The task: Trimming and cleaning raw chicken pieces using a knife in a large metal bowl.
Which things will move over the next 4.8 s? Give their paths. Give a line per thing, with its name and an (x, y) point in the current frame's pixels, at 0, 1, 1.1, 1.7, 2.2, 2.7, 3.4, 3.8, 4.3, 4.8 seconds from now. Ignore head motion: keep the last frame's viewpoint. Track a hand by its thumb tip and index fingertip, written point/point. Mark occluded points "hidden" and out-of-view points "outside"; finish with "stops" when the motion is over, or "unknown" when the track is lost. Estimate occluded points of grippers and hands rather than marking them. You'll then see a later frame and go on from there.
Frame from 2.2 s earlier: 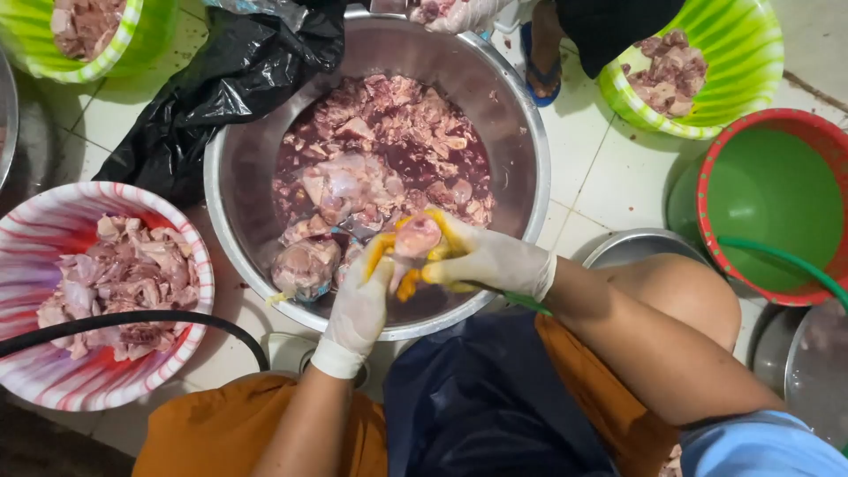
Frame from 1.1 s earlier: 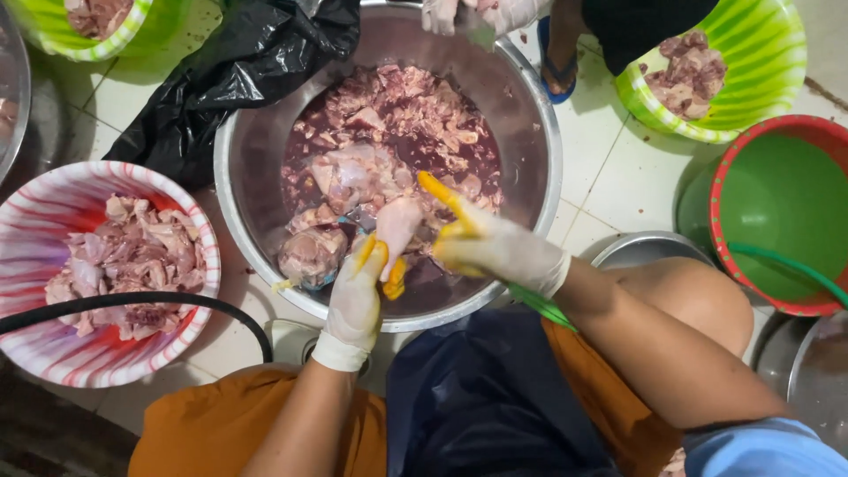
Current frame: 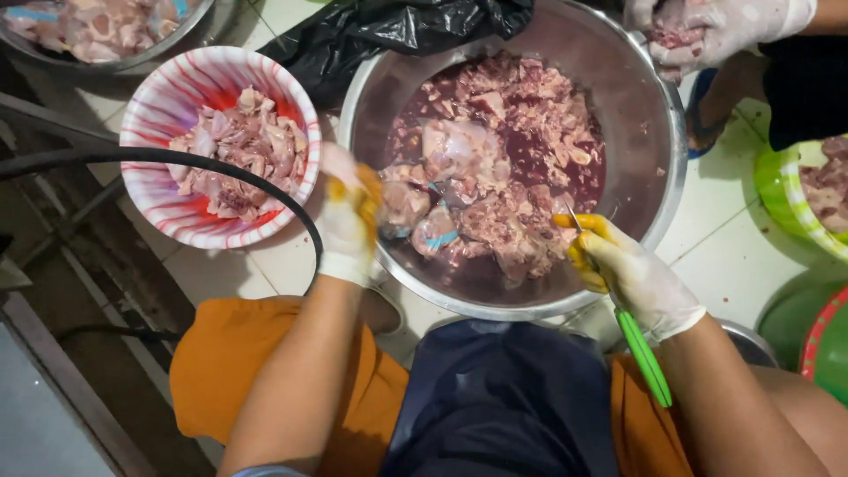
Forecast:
green-handled knife: (617, 307) (576, 327) (565, 327) (562, 284) (588, 308) (604, 316) (681, 247) (637, 227) (599, 239) (611, 272)
large blue-striped plastic bag of chicken: (510, 231) (510, 231) (510, 231) (510, 231) (510, 231) (527, 241) (469, 196) (396, 154) stops
left hand: (354, 185)/(349, 169) (482, 246)/(473, 212) (483, 248)/(475, 207) (494, 247)/(480, 235) (477, 226)/(469, 237) (488, 228)/(482, 237) (433, 165)/(442, 166) (332, 163)/(344, 155) (487, 256)/(484, 237) (501, 275)/(498, 255)
right hand: (580, 237)/(562, 223) (547, 259)/(528, 269) (539, 271)/(523, 270) (529, 253)/(514, 229) (528, 284)/(537, 242) (538, 291)/(550, 250) (662, 227)/(658, 192) (616, 210)/(617, 189) (574, 227)/(583, 205) (556, 244)/(566, 200)

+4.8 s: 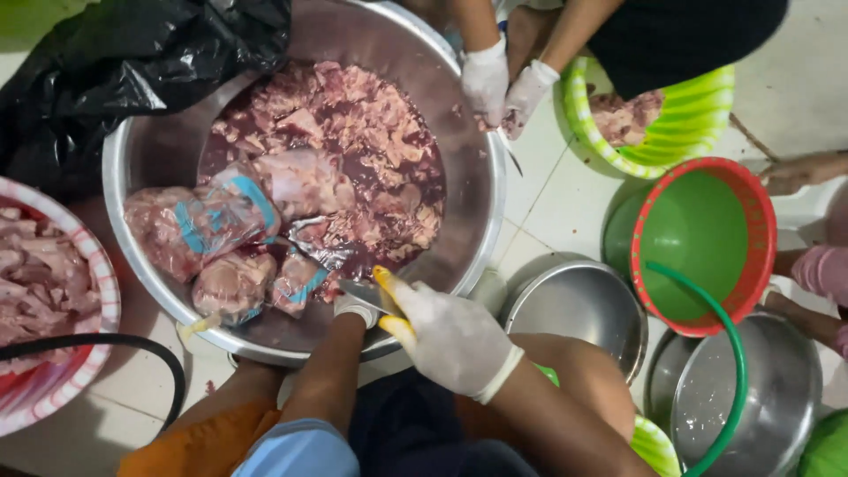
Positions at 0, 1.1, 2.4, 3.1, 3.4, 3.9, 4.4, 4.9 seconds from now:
green-handled knife: (444, 331) (439, 403) (414, 435) (427, 340) (430, 350) (416, 359) (398, 351) (422, 344)
chicken wing piece: hidden (305, 289) (295, 343) (332, 278) (337, 281) (334, 311) (333, 306) (340, 285)
left hand: (381, 297)/(373, 274) (276, 287)/(288, 255) (285, 340)/(281, 308) (316, 278)/(308, 250) (326, 279)/(319, 253) (313, 275)/(313, 265) (314, 269)/(306, 249) (334, 298)/(314, 253)
right hand: (386, 324)/(382, 269) (377, 379)/(350, 310) (344, 402)/(324, 333) (396, 289)/(373, 260) (397, 303)/(373, 267) (369, 325)/(348, 287) (358, 300)/(344, 266) (383, 286)/(366, 261)

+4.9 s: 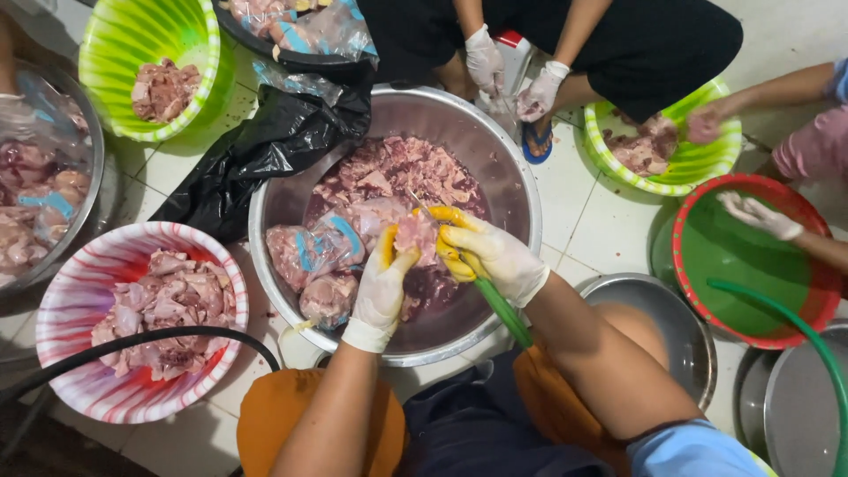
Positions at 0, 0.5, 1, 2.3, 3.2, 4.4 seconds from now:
green-handled knife: (474, 273) (472, 284) (481, 285) (452, 274) (454, 273) (483, 280)
chicken wing piece: (416, 238) (402, 243) (410, 272) (404, 269) (409, 262) (424, 263)
left hand: (412, 251)/(397, 225) (392, 233)/(391, 226) (411, 253)/(426, 247) (421, 271)/(425, 257) (420, 254)/(424, 257) (415, 262)/(423, 249)
right hand: (445, 231)/(433, 216) (447, 257)/(422, 238) (448, 266)/(421, 242) (423, 281)/(414, 247) (417, 254)/(417, 226) (444, 244)/(427, 235)

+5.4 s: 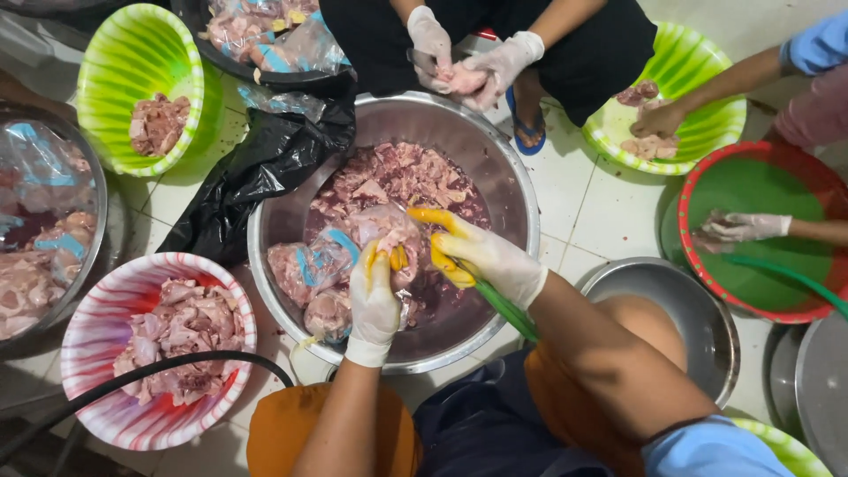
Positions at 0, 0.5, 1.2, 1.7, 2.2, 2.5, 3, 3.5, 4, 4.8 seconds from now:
green-handled knife: (473, 278) (457, 286) (474, 247) (498, 231) (482, 255) (477, 258) (493, 236) (487, 234) (498, 242) (472, 266)
chicken wing piece: (398, 254) (407, 265) (402, 257) (395, 250) (443, 248) (425, 238) (428, 266) (408, 280) (400, 309) (387, 288)
strip of chicken skin: hidden hidden (414, 216) (432, 202) (437, 205) (440, 207) (445, 210) (437, 210) (471, 182) hidden
left hand: (381, 248)/(400, 262) (398, 256)/(403, 234) (372, 255)/(386, 270) (360, 251)/(366, 262) (467, 273)/(440, 237) (448, 248)/(419, 211) (414, 242)/(414, 238) (388, 243)/(388, 246) (383, 271)/(390, 274) (373, 265)/(372, 268)
right hand: (441, 241)/(419, 219) (423, 270)/(408, 239) (446, 210)/(441, 190) (473, 192)/(466, 170) (463, 233)/(448, 210) (454, 235)/(439, 214) (462, 195)/(459, 170) (457, 190)/(456, 168) (457, 207)/(462, 193) (434, 233)/(425, 220)

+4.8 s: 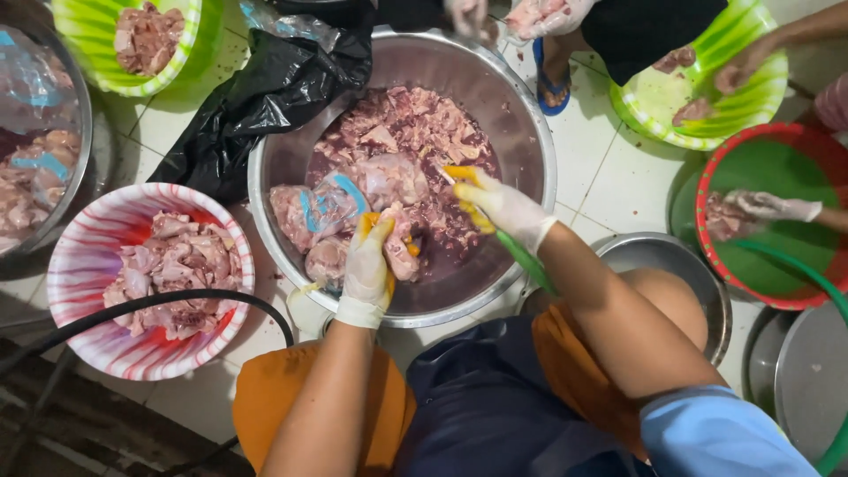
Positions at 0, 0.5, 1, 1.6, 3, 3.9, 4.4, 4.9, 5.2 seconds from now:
green-handled knife: (494, 228) (472, 237) (492, 241) (482, 238) (498, 226) (499, 234) (489, 239) (498, 237) (493, 228)
chicken wing piece: (399, 244) (415, 231) (414, 202) (419, 203) (401, 213) (419, 208) (410, 212) (425, 207) (424, 218)
left hand: (386, 218)/(385, 221) (403, 205)/(403, 201) (416, 207)/(407, 180) (438, 220)/(397, 179) (406, 216)/(397, 194) (421, 212)/(415, 194) (424, 205)/(415, 207) (434, 216)/(430, 213) (431, 219)/(432, 215)
right hand: (459, 188)/(448, 174) (444, 218)/(426, 196) (463, 203)/(442, 181) (463, 201)/(441, 186) (467, 188)/(464, 170) (466, 212)/(438, 183) (464, 220)/(433, 188) (468, 201)/(448, 173) (463, 192)/(449, 162)

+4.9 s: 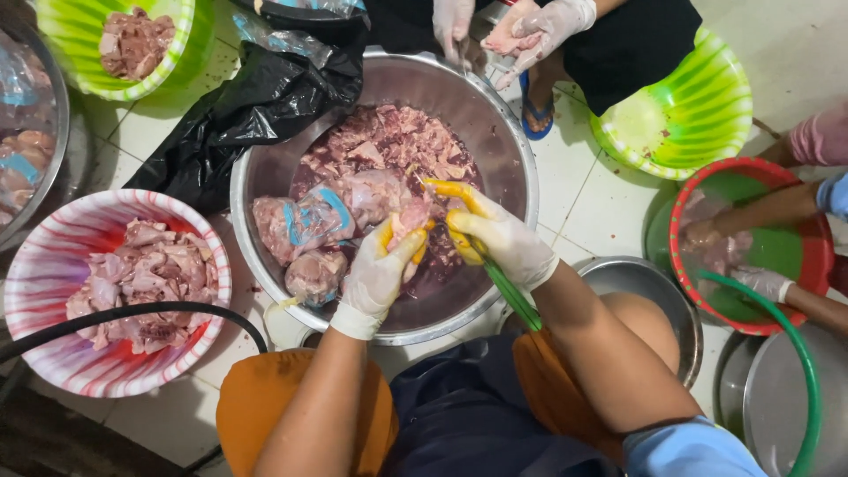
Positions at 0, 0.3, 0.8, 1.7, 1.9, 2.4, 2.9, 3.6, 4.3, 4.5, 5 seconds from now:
green-handled knife: (482, 257) (478, 248) (491, 220) (465, 281) (475, 260) (488, 250) (479, 265) (536, 272) (541, 278) (552, 283) (719, 251)
chicken wing piece: (412, 225) (410, 235) (399, 263) (375, 221) (387, 211) (398, 200) (414, 205) (489, 216) (476, 223) (489, 224) (672, 187)
left hand: (420, 234)/(417, 231) (417, 237)/(418, 233) (403, 236)/(414, 244) (352, 202)/(370, 188) (362, 201)/(375, 187) (393, 204)/(379, 181) (429, 221)/(419, 187) (461, 231)/(471, 198) (462, 245)/(468, 208) (458, 232)/(455, 218) (428, 226)/(427, 218)
right hand: (454, 220)/(436, 193) (450, 212)/(437, 182) (457, 183)/(459, 157) (429, 246)/(406, 220) (452, 225)/(428, 199) (469, 202)/(455, 188) (445, 245)/(427, 191) (521, 236)/(502, 239) (545, 239)/(524, 248) (551, 239)/(518, 226) (744, 186)/(718, 184)

